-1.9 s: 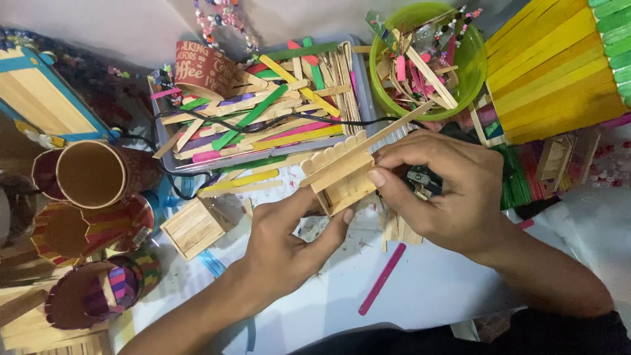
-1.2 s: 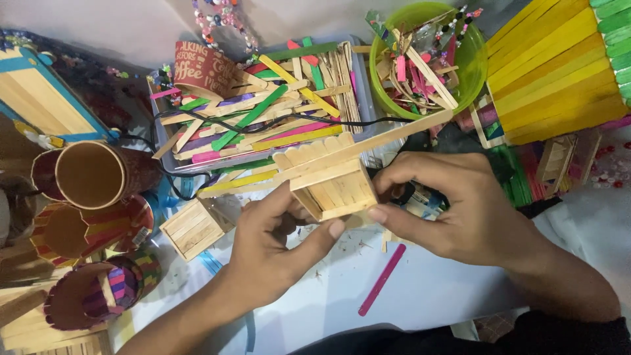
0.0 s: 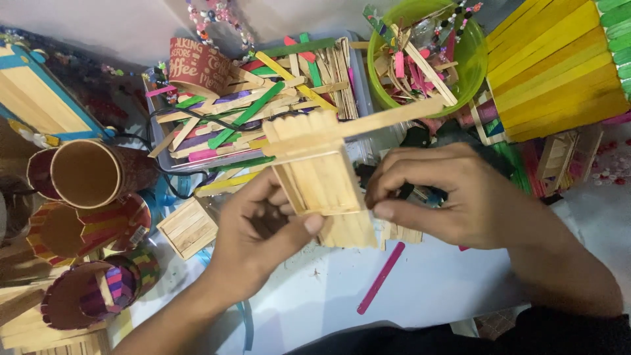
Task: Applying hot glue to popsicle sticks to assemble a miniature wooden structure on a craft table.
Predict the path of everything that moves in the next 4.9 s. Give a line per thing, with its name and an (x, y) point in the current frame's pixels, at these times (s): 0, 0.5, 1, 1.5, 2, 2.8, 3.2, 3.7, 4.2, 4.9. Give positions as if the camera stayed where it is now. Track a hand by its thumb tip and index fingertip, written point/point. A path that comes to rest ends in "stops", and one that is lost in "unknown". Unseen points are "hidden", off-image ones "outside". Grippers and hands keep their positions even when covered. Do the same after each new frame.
popsicle-stick structure with long crossbar: (317, 179) (330, 198) (326, 184) (332, 179) (336, 186) (334, 179) (318, 168) (299, 164) (206, 130) (242, 131)
black hot glue gun: (394, 187) (394, 187) (394, 187) (394, 187) (394, 187) (394, 187) (394, 187) (394, 187) (407, 194) (450, 182)
left hand: (321, 220)/(322, 181) (321, 230)/(339, 182) (324, 220)/(321, 192) (336, 219)/(321, 195) (322, 228)/(328, 196) (338, 228)/(349, 199) (322, 211)/(330, 177) (297, 200)/(299, 176) (220, 177)/(210, 155) (244, 169)/(239, 151)
right hand: (374, 214)/(371, 208) (383, 217)/(366, 173) (393, 161)/(394, 153) (370, 195)/(354, 186) (380, 188)/(360, 190) (379, 198)/(363, 184) (365, 213)/(355, 177) (418, 171)/(369, 153) (416, 188)/(392, 170) (457, 161)/(442, 152)

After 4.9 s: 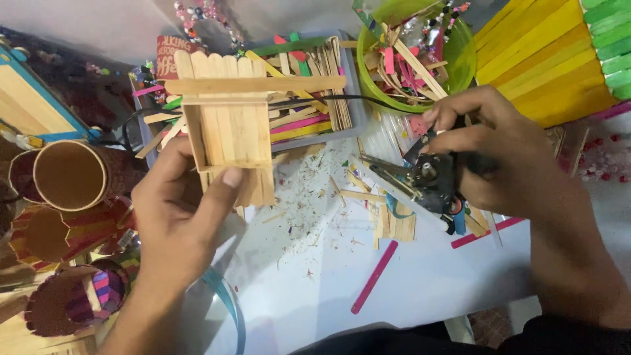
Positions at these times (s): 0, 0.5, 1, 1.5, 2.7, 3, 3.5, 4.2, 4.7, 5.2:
popsicle-stick structure with long crossbar: (229, 130) (297, 230) (286, 225) (286, 225) (286, 225) (286, 225) (286, 225) (286, 225) (286, 225) (309, 222)
black hot glue gun: (439, 177) (517, 155) (568, 146) (579, 144) (614, 105) (597, 110) (595, 113) (597, 119) (600, 121) (493, 180)
small flat wooden stick panel: (395, 221) (395, 221) (395, 221) (395, 221) (389, 199) (391, 200) (400, 191) (389, 190) (398, 167) (383, 151)
loose translucent glue stick: (399, 193) (399, 193) (399, 193) (387, 231) hidden hidden hidden hidden hidden hidden
left hand: (232, 169)/(227, 150) (276, 251)/(277, 198) (360, 185)/(364, 190) (353, 214)/(356, 216) (361, 160)/(371, 147) (363, 173)/(375, 177) (389, 178)/(381, 177) (363, 185)/(383, 174) (362, 172)/(376, 163) (288, 231)/(308, 190)
right hand: (447, 158)/(432, 149) (449, 149)/(465, 101) (465, 145)/(482, 98) (467, 154)/(480, 96) (494, 157)/(500, 63) (485, 157)/(482, 74) (478, 163)/(461, 91) (479, 165)/(459, 94) (478, 164)/(467, 87) (433, 188)/(417, 155)

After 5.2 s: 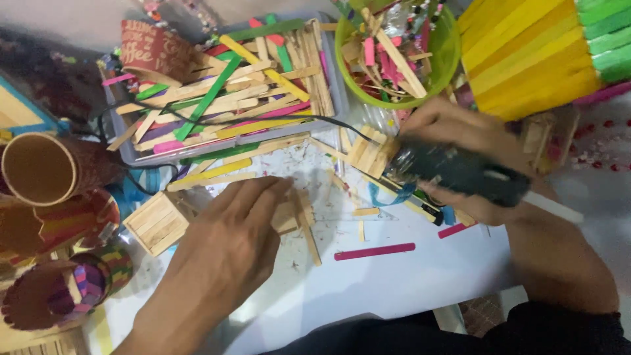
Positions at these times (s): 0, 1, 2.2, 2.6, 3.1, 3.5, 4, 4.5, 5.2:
popsicle-stick structure with long crossbar: (284, 215) (277, 174) (262, 152) (273, 148) (276, 158) (283, 163) (287, 170) (288, 158) (284, 155)
black hot glue gun: (458, 172) (394, 56) (404, 183) (379, 196) (351, 202) (348, 208) (341, 207) (338, 207) (333, 190)
left hand: (269, 223)/(287, 181) (290, 216)/(263, 128) (259, 198)/(247, 126) (275, 211)/(245, 133) (282, 215)/(260, 133) (263, 224)/(265, 140) (246, 207)/(255, 142) (254, 200)/(275, 139) (245, 187)/(270, 129)
right hand: (416, 178)/(401, 143) (321, 134)/(328, 92) (367, 152)/(379, 145) (375, 146)/(379, 140) (360, 142)/(364, 141) (359, 155)/(361, 147) (357, 150)/(359, 148) (343, 146)/(360, 152) (352, 120)/(361, 146)

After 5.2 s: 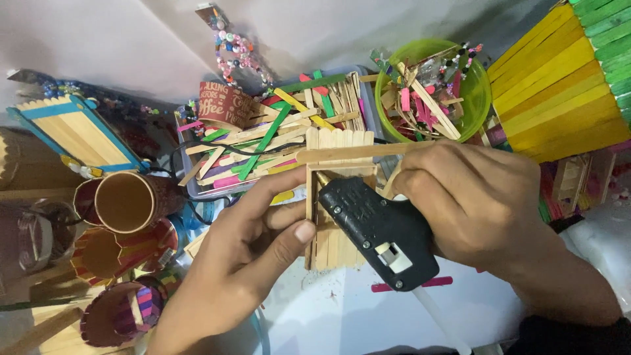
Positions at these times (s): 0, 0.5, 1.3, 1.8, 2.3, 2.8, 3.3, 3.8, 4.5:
popsicle-stick structure with long crossbar: (337, 197) (328, 192) (327, 192) (321, 189) (320, 189) (330, 193) (339, 186) stops
black hot glue gun: (380, 229) (387, 223) (382, 224) (386, 220) (387, 220) (382, 230) (379, 245) stops
left hand: (305, 226)/(323, 174) (295, 220)/(311, 164) (300, 224)/(308, 168) (296, 221)/(306, 168) (296, 221)/(301, 171) (301, 220)/(319, 172) (304, 222)/(321, 179) (301, 222)/(318, 181) (302, 221)/(325, 191)
right hand: (397, 168)/(404, 189) (397, 163)/(407, 176) (403, 163)/(404, 184) (410, 161)/(417, 185) (411, 161)/(410, 183) (398, 173)/(405, 191) (388, 193)/(398, 199) (401, 190)/(401, 195) (395, 195)/(399, 202)

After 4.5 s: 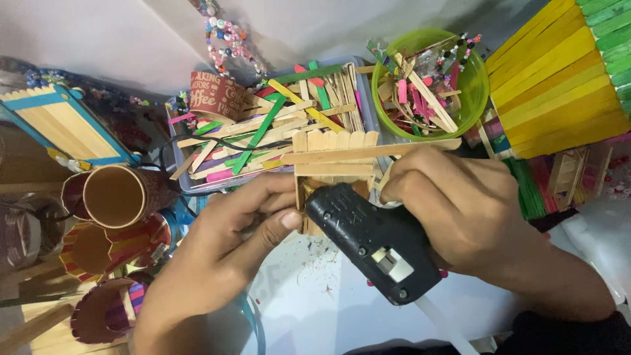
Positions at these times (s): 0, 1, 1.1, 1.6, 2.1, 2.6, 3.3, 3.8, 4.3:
popsicle-stick structure with long crossbar: (333, 176) (325, 172) (322, 171) (316, 167) (323, 166) (325, 170) (334, 170) stops
black hot glue gun: (375, 240) (380, 228) (378, 228) (375, 223) (377, 216) (376, 214) (380, 210) stops
left hand: (296, 216)/(320, 185) (302, 209)/(299, 210) (303, 209)/(300, 206) (294, 204)/(298, 185) (293, 205)/(281, 183) (294, 205)/(287, 185) (297, 204)/(297, 182) (301, 205)/(298, 183) (296, 203)/(295, 181)
right hand: (391, 189)/(395, 196) (382, 184)/(390, 201) (377, 190)/(389, 201) (374, 189)/(394, 212) (395, 179)/(394, 207) (389, 197)/(394, 207) (388, 200)/(396, 205) (393, 195)/(400, 205) (396, 194)/(404, 208)

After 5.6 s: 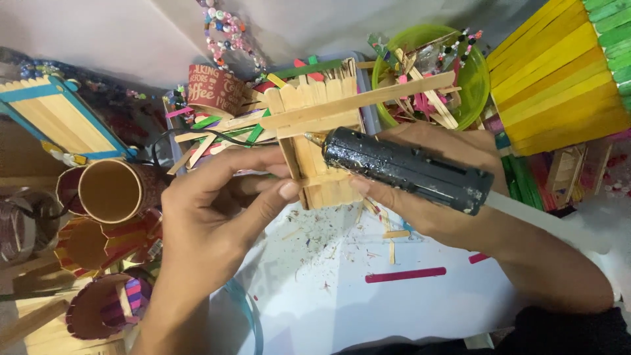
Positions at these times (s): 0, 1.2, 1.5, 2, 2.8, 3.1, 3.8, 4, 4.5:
popsicle-stick structure with long crossbar: (315, 143) (333, 148) (333, 146) (340, 146) (339, 144) (340, 146) (344, 150) (339, 148) (332, 145)
black hot glue gun: (406, 170) (404, 201) (406, 192) (409, 192) (411, 185) (395, 187) (397, 190) (401, 184) (412, 181)
left hand: (294, 190)/(289, 159) (310, 194)/(308, 171) (312, 194)/(307, 169) (318, 199)/(315, 172) (315, 198)/(313, 171) (317, 200)/(312, 172) (320, 203)/(314, 173) (314, 200)/(312, 169) (311, 198)/(300, 170)
right hand: (353, 176)/(373, 149) (401, 219)/(374, 178) (398, 216)/(393, 190) (400, 214)/(402, 198) (397, 204)/(420, 204) (385, 207)/(410, 204) (386, 210)/(411, 207) (394, 205)/(419, 204) (406, 206)/(444, 203)

